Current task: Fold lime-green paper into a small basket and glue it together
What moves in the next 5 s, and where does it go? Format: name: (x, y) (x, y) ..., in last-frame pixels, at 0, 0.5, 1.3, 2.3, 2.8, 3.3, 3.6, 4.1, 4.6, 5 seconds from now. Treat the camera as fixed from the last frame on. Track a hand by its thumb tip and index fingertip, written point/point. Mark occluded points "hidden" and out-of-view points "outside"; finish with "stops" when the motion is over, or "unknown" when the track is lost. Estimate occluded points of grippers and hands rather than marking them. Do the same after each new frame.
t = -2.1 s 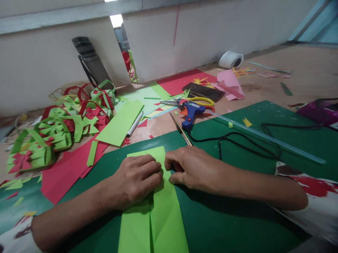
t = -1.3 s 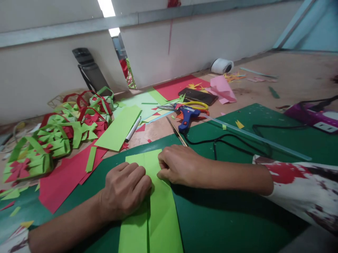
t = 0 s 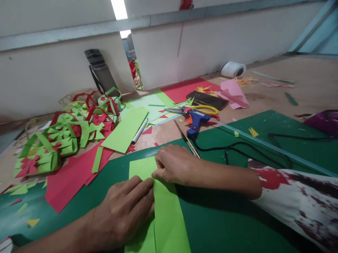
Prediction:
folded lime-green paper sheet: (156, 209) (159, 207) (166, 200) (159, 212) (157, 213) (161, 216) (164, 214) (160, 214) (154, 214) (154, 211)
left hand: (153, 203)/(158, 197) (155, 215)/(160, 200) (156, 218)/(159, 206) (175, 244)/(166, 211) (169, 226)/(167, 200) (174, 232)/(167, 216) (172, 243)/(161, 201) (161, 230)/(157, 190) (132, 197)/(154, 204) (136, 186)/(148, 191)
right hand: (157, 174)/(163, 170) (156, 174)/(163, 172) (159, 172)/(165, 171) (163, 163)/(154, 172) (181, 169)/(168, 175) (177, 170)/(169, 176) (177, 169)/(170, 176) (173, 181)/(157, 186) (167, 175)/(158, 185) (166, 174)/(156, 184)

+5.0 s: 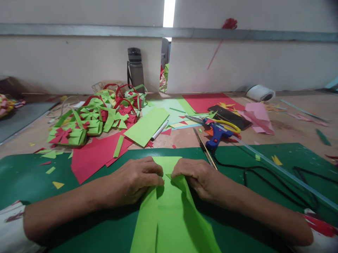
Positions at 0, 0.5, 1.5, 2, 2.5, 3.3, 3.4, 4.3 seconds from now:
folded lime-green paper sheet: (169, 208) (170, 208) (170, 206) (170, 208) (172, 207) (172, 206) (171, 207) (170, 218)
left hand: (154, 180)/(164, 188) (150, 172)/(160, 181) (150, 174)/(168, 178) (152, 173)/(167, 179) (157, 175)/(174, 183) (156, 175)/(175, 180) (153, 172)/(170, 178) (149, 185)/(168, 183)
right hand: (183, 178)/(172, 184) (179, 180)/(174, 187) (187, 171)/(169, 182) (181, 175)/(180, 185) (189, 173)/(178, 183) (189, 173)/(176, 180) (189, 172)/(176, 179) (187, 178)/(168, 187)

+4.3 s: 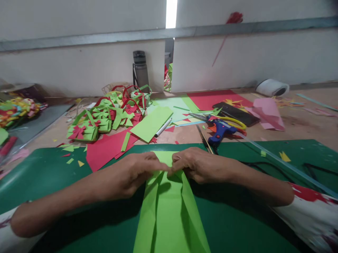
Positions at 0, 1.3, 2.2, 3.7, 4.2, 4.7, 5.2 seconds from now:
folded lime-green paper sheet: (171, 204) (165, 198) (169, 200) (171, 194) (168, 195) (164, 196) (164, 197)
left hand: (152, 174)/(169, 173) (139, 174)/(150, 180) (152, 172)/(156, 179) (153, 165)/(164, 171) (151, 166)/(157, 177) (147, 166)/(157, 181) (152, 164)/(161, 173)
right hand: (187, 170)/(169, 179) (181, 175)/(158, 180) unknown

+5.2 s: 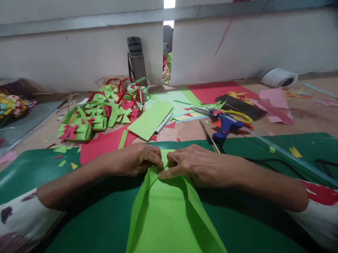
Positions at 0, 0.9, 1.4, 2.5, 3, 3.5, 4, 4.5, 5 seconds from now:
folded lime-green paper sheet: (167, 201) (170, 200) (170, 201) (170, 204) (168, 204) (170, 192) (171, 182) (169, 196) (166, 214)
left hand: (153, 164)/(163, 174) (155, 160)/(157, 167) (151, 172)/(143, 185) (157, 188)/(150, 172) (146, 178)/(149, 174) (147, 177)/(150, 173) (148, 179)/(147, 174) (155, 178)/(151, 174) (160, 183)/(156, 156)
right hand: (187, 171)/(160, 179) (174, 168)/(167, 169) (166, 170)/(165, 171) (164, 171)/(161, 167) (158, 179)/(158, 166) (158, 178)/(157, 158) (169, 163)/(166, 156) (176, 160)/(175, 155) (179, 174)/(179, 164)

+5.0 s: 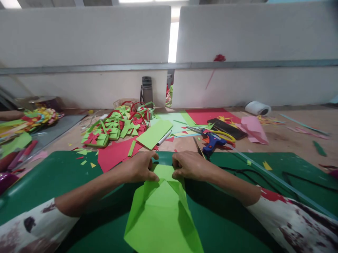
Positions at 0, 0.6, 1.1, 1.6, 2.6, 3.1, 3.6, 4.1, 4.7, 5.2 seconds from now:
folded lime-green paper sheet: (163, 207) (166, 207) (167, 195) (164, 188) (167, 193) (164, 191) (165, 193) (167, 193) (169, 196) (170, 196)
left hand: (159, 180)/(157, 162) (163, 174)/(163, 155) (166, 164)/(164, 150) (163, 162)/(164, 155) (167, 169)/(167, 160) (166, 165)/(166, 158) (165, 166)/(167, 161) (167, 166)/(167, 158) unknown
right hand: (174, 176)/(175, 169) (177, 180)/(179, 176) (176, 153)/(179, 156) (168, 166)/(178, 135) (171, 168)/(165, 161) (174, 178)/(163, 167) (175, 173)/(164, 165) (173, 167)/(169, 168) (178, 165)/(180, 171) (182, 164)/(182, 168)

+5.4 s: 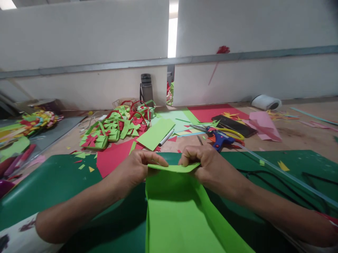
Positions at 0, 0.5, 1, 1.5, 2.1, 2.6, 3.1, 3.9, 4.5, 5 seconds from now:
folded lime-green paper sheet: (175, 209) (176, 212) (171, 213) (175, 221) (171, 220) (165, 221) (161, 220) (157, 223) (163, 223) (163, 225)
left hand: (166, 173)/(168, 166) (167, 180)/(169, 177) (169, 184)/(169, 184) (173, 192)/(173, 193) (162, 187)/(173, 195) (150, 189)/(176, 179) (157, 185)/(171, 187) (158, 180)/(160, 190) (154, 181)/(160, 180) (162, 175)/(168, 178)
right hand: (191, 171)/(186, 173) (206, 183)/(188, 182) (191, 208)/(188, 192) (178, 182)/(181, 184) (175, 178)/(177, 184) (175, 179)/(175, 187) (174, 180)/(175, 189) (170, 182)/(173, 191) (179, 181)/(176, 190) (174, 172)/(173, 182)

